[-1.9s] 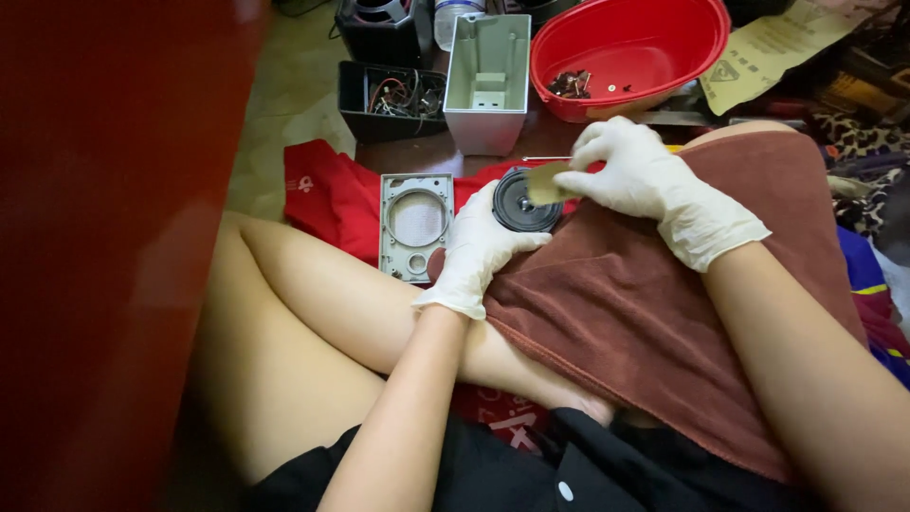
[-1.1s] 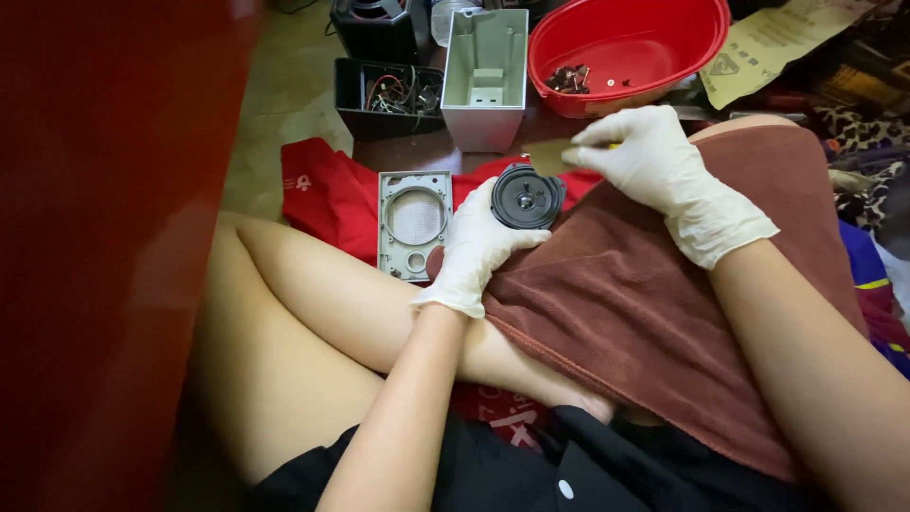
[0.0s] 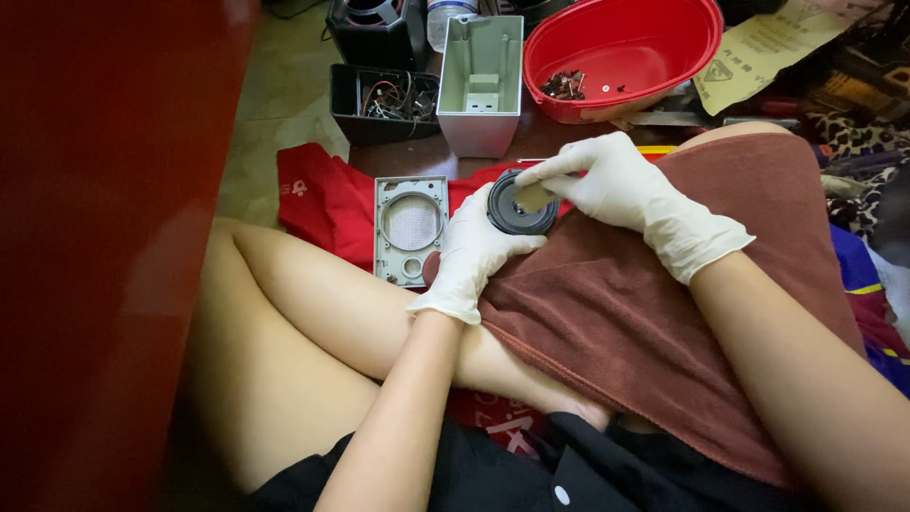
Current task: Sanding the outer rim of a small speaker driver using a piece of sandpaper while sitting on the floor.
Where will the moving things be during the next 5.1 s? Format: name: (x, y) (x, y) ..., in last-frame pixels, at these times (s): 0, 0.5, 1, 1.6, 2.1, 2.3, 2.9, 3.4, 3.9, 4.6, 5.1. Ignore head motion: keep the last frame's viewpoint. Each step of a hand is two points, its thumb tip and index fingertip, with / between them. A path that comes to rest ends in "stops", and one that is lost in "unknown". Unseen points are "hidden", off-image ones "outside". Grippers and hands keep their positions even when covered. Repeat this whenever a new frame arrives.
small tan piece of sandpaper: (536, 195) (536, 201) (534, 200) (534, 219) (532, 222) (533, 223) (542, 205) (541, 210) (546, 204) (557, 134) (572, 181)
right hand: (545, 189)/(522, 176) (546, 195)/(522, 187) (543, 191)/(520, 189) (540, 208)/(517, 206) (540, 212)/(513, 215) (541, 213)/(512, 216) (547, 193)/(525, 198) (550, 199)/(524, 205) (556, 194)/(534, 205) (575, 125)/(554, 108) (582, 169)/(577, 163)

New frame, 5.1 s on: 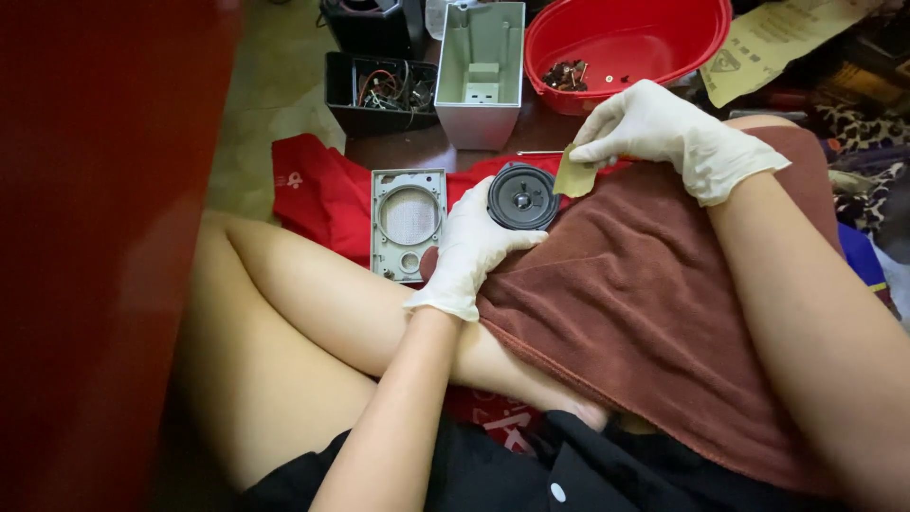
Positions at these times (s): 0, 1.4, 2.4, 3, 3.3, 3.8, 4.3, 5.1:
small tan piece of sandpaper: (574, 174) (572, 188) (574, 178) (573, 195) (575, 184) (581, 179) (577, 163) (567, 194)
left hand: (535, 241)/(514, 189) (546, 243)/(513, 201) (546, 244)/(515, 201) (545, 244)/(515, 202) (544, 243)/(516, 203) (545, 243)/(519, 203) (544, 244)/(513, 204) (543, 246)/(511, 210)
right hand: (585, 161)/(580, 154) (572, 176)/(566, 160) (569, 166)/(568, 150) (569, 190)/(562, 171) (569, 176)/(566, 158) (570, 172)/(573, 152) (572, 153)/(575, 132) (566, 188)/(562, 171)

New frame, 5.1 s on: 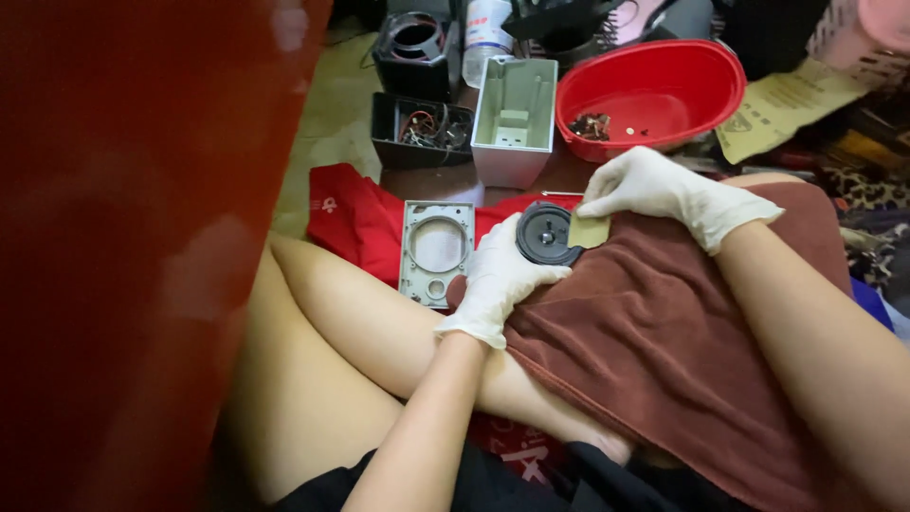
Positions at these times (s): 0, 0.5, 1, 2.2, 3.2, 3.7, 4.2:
round black speaker driver: (549, 235) (576, 230) (563, 243) (549, 229) stops
small tan piece of sandpaper: (589, 228) (574, 202) (579, 228) (578, 227) (575, 227) (575, 198) (572, 225)
left hand: (566, 277)/(534, 241) (602, 245)/(536, 205) (559, 281)/(551, 209) (577, 264)/(543, 195) stops
right hand: (589, 222)/(585, 205) (580, 194)/(579, 179) (577, 214)/(574, 202) (574, 216)/(571, 202) (578, 217)/(571, 202) (579, 186)/(580, 177) (570, 214)/(569, 201)

